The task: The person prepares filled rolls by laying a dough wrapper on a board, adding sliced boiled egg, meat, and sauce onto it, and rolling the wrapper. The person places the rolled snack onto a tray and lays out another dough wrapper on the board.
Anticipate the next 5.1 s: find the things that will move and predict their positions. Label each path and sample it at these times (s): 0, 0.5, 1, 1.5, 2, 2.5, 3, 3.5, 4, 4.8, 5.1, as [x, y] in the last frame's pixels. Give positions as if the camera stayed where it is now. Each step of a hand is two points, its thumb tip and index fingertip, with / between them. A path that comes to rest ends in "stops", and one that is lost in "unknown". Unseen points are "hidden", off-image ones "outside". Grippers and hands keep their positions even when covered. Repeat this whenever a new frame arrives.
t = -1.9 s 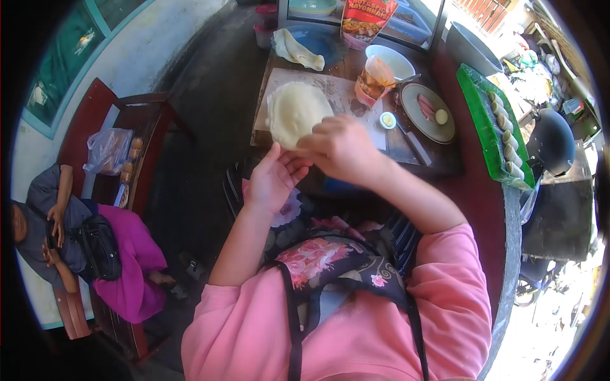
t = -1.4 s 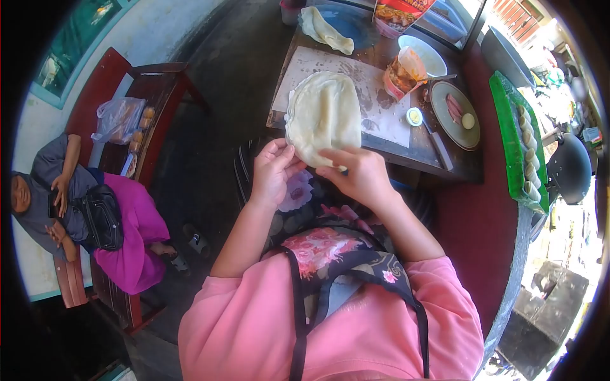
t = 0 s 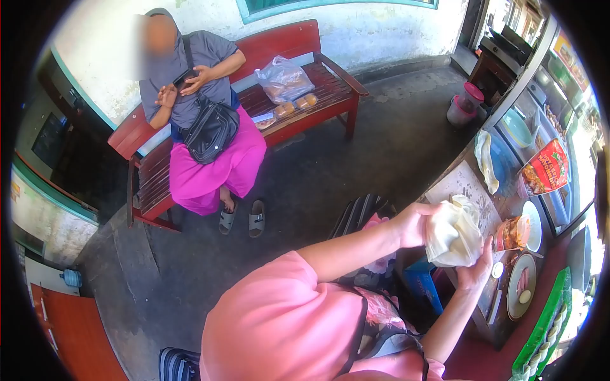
thin round dough wrapper: [455, 236] [469, 243] [474, 246] stops
left hand: [441, 206]/[456, 208] [461, 191]/[468, 191] stops
right hand: [488, 237]/[476, 226] [491, 248]/[487, 245] [500, 253]/[494, 243] stops

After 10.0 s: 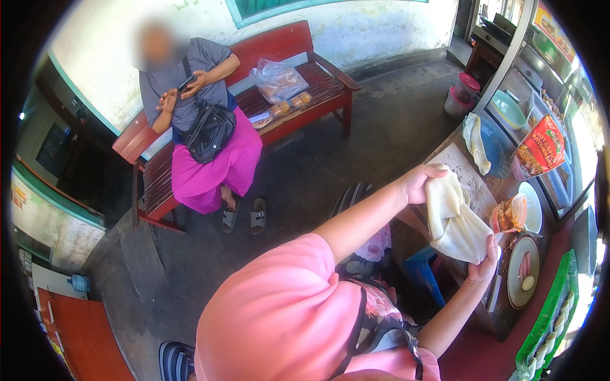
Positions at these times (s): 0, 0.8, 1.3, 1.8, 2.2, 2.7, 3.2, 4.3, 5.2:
thin round dough wrapper: [464, 233] [464, 233] [465, 233] [465, 234] [465, 233] [464, 232] [464, 232] [468, 218] [482, 218]
thin round dough wrapper: [443, 200] [443, 200] [443, 200] [443, 200] [443, 200] [443, 199] [443, 200] [467, 152] [506, 116]

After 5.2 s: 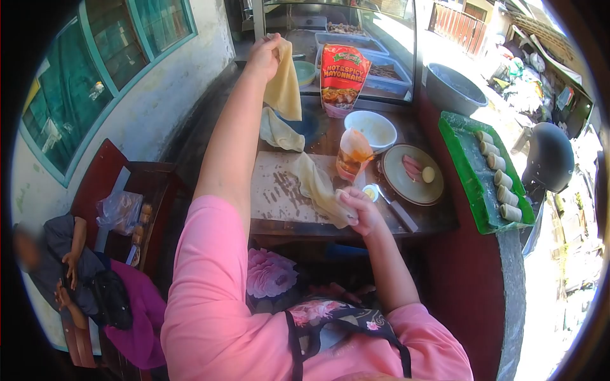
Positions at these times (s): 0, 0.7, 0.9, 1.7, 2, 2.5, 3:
thin round dough wrapper: [321, 190] [318, 193] [312, 198] [284, 217] [289, 204] [280, 167] [289, 200]
thin round dough wrapper: [283, 86] [273, 142] stops
left hand: [275, 33]/[278, 33] [316, 377]/[340, 352] [343, 375]/[353, 353] [273, 209]/[278, 179] [254, 179]/[256, 182] [256, 128]/[251, 128] [272, 232]/[272, 224]
right hand: [344, 192]/[340, 195] [334, 193]/[333, 197] [321, 183]/[321, 188] [260, 178]/[266, 173] [291, 171]/[298, 167] [302, 128]/[306, 123] [316, 232]/[314, 226]

